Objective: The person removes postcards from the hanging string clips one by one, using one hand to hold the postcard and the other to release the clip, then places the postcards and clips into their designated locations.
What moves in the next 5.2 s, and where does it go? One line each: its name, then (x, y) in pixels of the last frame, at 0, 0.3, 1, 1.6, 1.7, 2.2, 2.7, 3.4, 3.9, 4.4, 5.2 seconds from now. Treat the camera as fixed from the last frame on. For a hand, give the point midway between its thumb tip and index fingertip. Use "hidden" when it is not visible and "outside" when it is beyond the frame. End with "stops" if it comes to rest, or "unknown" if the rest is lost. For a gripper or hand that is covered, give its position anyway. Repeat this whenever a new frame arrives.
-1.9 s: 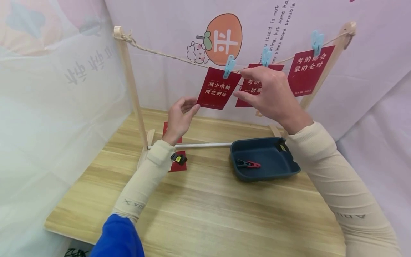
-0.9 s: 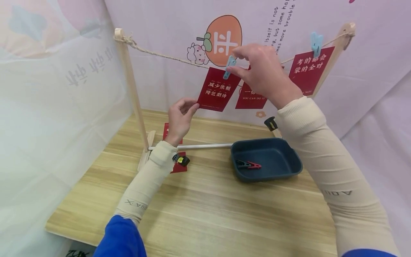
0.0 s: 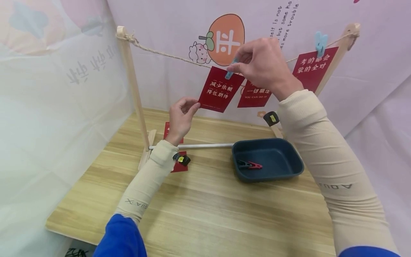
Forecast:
red postcard reading 减少依赖 降低期待: (221, 89) (222, 90) (221, 90) (217, 91) (216, 91) (215, 92) (213, 93) (210, 95) (208, 96) (206, 99) (204, 105)
light blue clothespin: (232, 69) (233, 68) (237, 61) (239, 69) (239, 72) (239, 81) (240, 89) (240, 98) (242, 104) (246, 112) (251, 124)
left hand: (203, 102) (204, 103) (204, 104) (202, 105) (201, 106) (200, 107) (199, 108) (198, 111) (197, 112) (196, 115) (195, 118)
right hand: (234, 65) (237, 60) (241, 51) (241, 68) (241, 73) (240, 84) (241, 90) (241, 100) (243, 108) (247, 117) (252, 128)

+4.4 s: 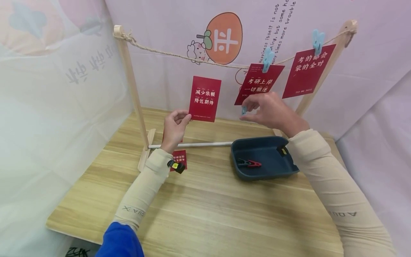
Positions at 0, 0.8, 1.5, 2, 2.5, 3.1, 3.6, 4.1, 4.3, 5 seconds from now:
red postcard reading 减少依赖 降低期待: (205, 99) (203, 104) (201, 109) (202, 110) (200, 115) (199, 119) (198, 121) (197, 123) (196, 124) (195, 126)
light blue clothespin: (244, 111) (250, 123) (253, 133) (255, 138) (257, 144) (260, 149) (260, 152) (262, 157) (263, 158) hidden
left hand: (195, 114) (194, 117) (192, 122) (193, 123) (193, 126) (192, 129) (192, 131) stops
right hand: (246, 115) (251, 127) (255, 136) (257, 141) (259, 147) (261, 152) (262, 155) (264, 159) (265, 162) (263, 165)

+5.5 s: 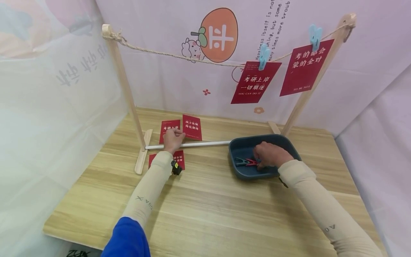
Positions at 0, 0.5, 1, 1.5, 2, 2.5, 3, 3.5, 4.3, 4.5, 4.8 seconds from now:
left hand: (188, 133) (187, 135) (188, 133) (191, 130) (195, 128) (199, 125) (204, 123) (210, 120) (221, 114) (224, 112) (230, 108)
right hand: (261, 166) (260, 164) (254, 156) (253, 150) (254, 144) (256, 139) (257, 133) (259, 126) (261, 118) (263, 116) (264, 110)

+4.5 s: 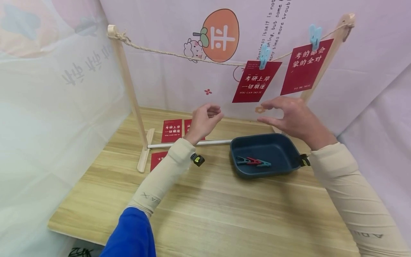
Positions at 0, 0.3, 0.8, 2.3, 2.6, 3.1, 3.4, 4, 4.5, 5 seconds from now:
red postcard reading 考研上岸 一切顺遂: (256, 81) (256, 81) (256, 82) (258, 82) (259, 83) (259, 83) (259, 83) (256, 89) (248, 88) (239, 89)
light blue clothespin: (265, 56) (265, 56) (265, 56) (265, 56) (265, 57) (265, 59) (268, 54) (267, 50) (266, 57) (264, 70)
left hand: (226, 111) (231, 107) (238, 101) (241, 99) (241, 99) (241, 100) (241, 100) (239, 104) (234, 105) (227, 106)
right hand: (263, 115) (265, 109) (268, 95) (269, 47) (269, 49) (269, 48) (272, 42) (272, 39) (270, 52) (267, 68)

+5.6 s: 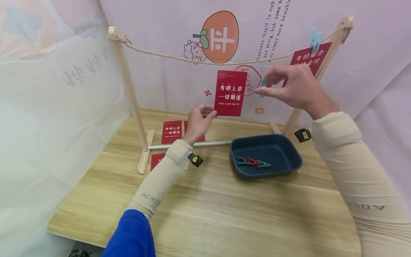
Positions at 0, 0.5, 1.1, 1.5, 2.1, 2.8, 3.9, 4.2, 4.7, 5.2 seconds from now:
red postcard reading 考研上岸 一切顺遂: (231, 94) (225, 97) (220, 104) (218, 109) (213, 123) (207, 138) (204, 154) (204, 157) (205, 160) (208, 161)
light blue clothespin: (263, 88) (260, 105) (263, 118) (263, 126) (264, 137) hidden hidden hidden (267, 163) (268, 164)
left hand: (220, 110) (214, 113) (208, 115) (203, 117) (197, 123) (192, 135) (191, 148) (192, 150) (194, 152) (197, 152)
right hand: (265, 89) (261, 108) (263, 122) (264, 131) (264, 142) (265, 153) (270, 164) stops

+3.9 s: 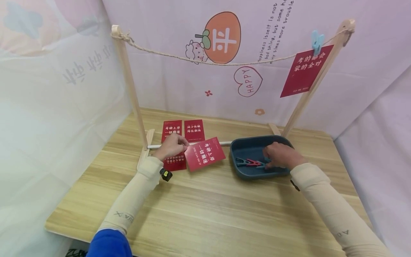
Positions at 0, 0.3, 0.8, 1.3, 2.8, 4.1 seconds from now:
red postcard reading 考研上岸 一切顺遂: (204, 154) (204, 157) (205, 160) (208, 161) stops
left hand: (192, 147) (192, 150) (194, 152) (198, 151) (204, 144) (215, 130)
right hand: (270, 165) (270, 166) (271, 167) (270, 168) (263, 147) (263, 123)

